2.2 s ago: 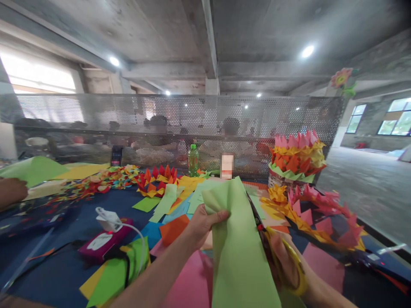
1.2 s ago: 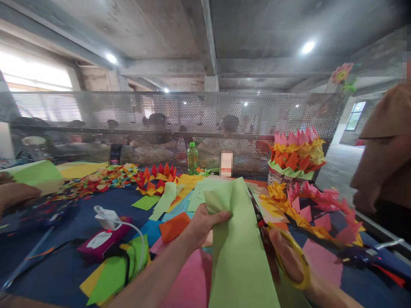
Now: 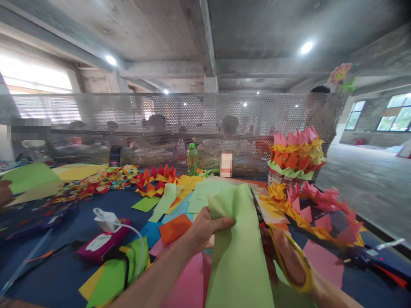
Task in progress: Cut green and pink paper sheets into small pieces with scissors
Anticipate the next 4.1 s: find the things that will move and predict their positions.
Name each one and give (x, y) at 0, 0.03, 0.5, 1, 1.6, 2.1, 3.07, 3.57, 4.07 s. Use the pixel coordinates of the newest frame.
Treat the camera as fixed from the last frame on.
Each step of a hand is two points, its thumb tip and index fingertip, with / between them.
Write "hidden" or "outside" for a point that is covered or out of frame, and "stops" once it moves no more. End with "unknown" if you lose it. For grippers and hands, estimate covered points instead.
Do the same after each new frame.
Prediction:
right hand: (273, 233)/(274, 276) (273, 233)/(274, 276) (268, 229)/(278, 272) (273, 232)/(266, 263) (270, 227)/(275, 268) (268, 225)/(274, 266) (269, 225)/(267, 255) (280, 227)/(272, 264) (279, 225)/(274, 262)

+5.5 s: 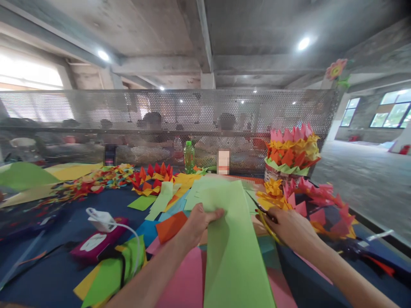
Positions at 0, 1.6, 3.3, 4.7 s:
yellow-handled scissors: (265, 216) (285, 249) stops
light green paper sheet: (232, 244) (231, 258) (241, 249) (241, 249)
light green paper strip: hidden (266, 203) (245, 223) (233, 200)
left hand: (227, 211)/(226, 205) (216, 210)/(210, 198) (216, 196)/(210, 194) (216, 202)/(217, 202)
right hand: (262, 214)/(271, 225) (272, 196)/(268, 194) (251, 219)/(247, 209) (256, 212)/(258, 221)

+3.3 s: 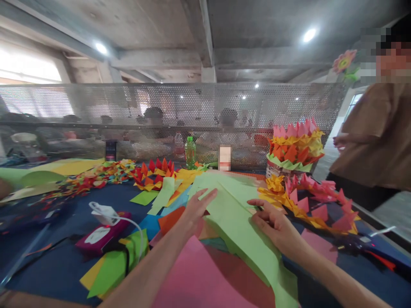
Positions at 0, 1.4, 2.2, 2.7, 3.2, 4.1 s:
light green paper strip: (247, 218) (235, 195) (236, 201) (238, 200) (243, 194) (248, 190)
small orange paper piece: (170, 220) (170, 220) (177, 222) (184, 232) outside (250, 250)
left hand: (218, 192)/(212, 190) (218, 197)/(219, 198) (172, 228)/(169, 218) (184, 232)/(180, 234) (215, 299)/(210, 290) (239, 241)/(235, 242)
right hand: (253, 214)/(249, 205) (258, 208)/(260, 217) (256, 210)/(257, 214) (257, 209)/(258, 215) (262, 204)/(261, 208) (266, 201)/(264, 203)

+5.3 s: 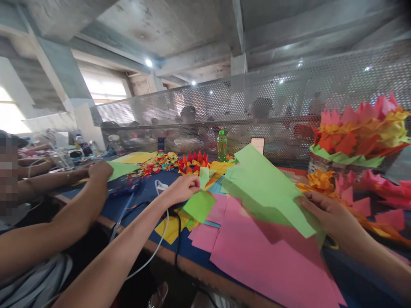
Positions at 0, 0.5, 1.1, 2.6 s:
light green paper strip: (275, 188) (277, 178) (283, 192) (277, 190)
bright green paper square: (200, 205) (276, 195) (291, 207) (280, 205)
left hand: (199, 191)/(198, 191) (260, 188)/(253, 187) (276, 197)/(266, 198) (270, 198)/(263, 198)

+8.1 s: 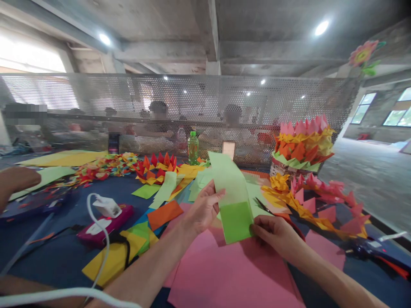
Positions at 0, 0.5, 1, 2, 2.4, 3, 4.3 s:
yellow-handled scissors: (272, 214) (272, 214) (272, 214) (272, 214) (272, 214) (272, 215) (294, 194)
light green paper strip: (231, 188) (219, 194) (219, 194) (223, 186) (226, 183) hidden (198, 168)
bright green paper square: (237, 222) (235, 234) (235, 234) (236, 228) (238, 223) hidden (223, 199)
left hand: (229, 190)/(229, 176) (213, 179)/(212, 168) (214, 179)/(213, 168) (236, 209)/(240, 195) (245, 213)/(246, 203) unknown
right hand: (249, 225)/(256, 237) (247, 235)/(256, 245) (247, 235)/(255, 246) (249, 229)/(256, 240) (249, 225)/(257, 236) (271, 214)/(269, 215) (309, 200)/(298, 187)

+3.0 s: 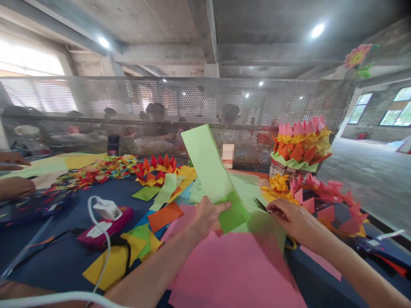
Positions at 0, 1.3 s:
yellow-handled scissors: (272, 216) (293, 194)
right hand: (271, 214)/(269, 215) (308, 200)/(297, 187)

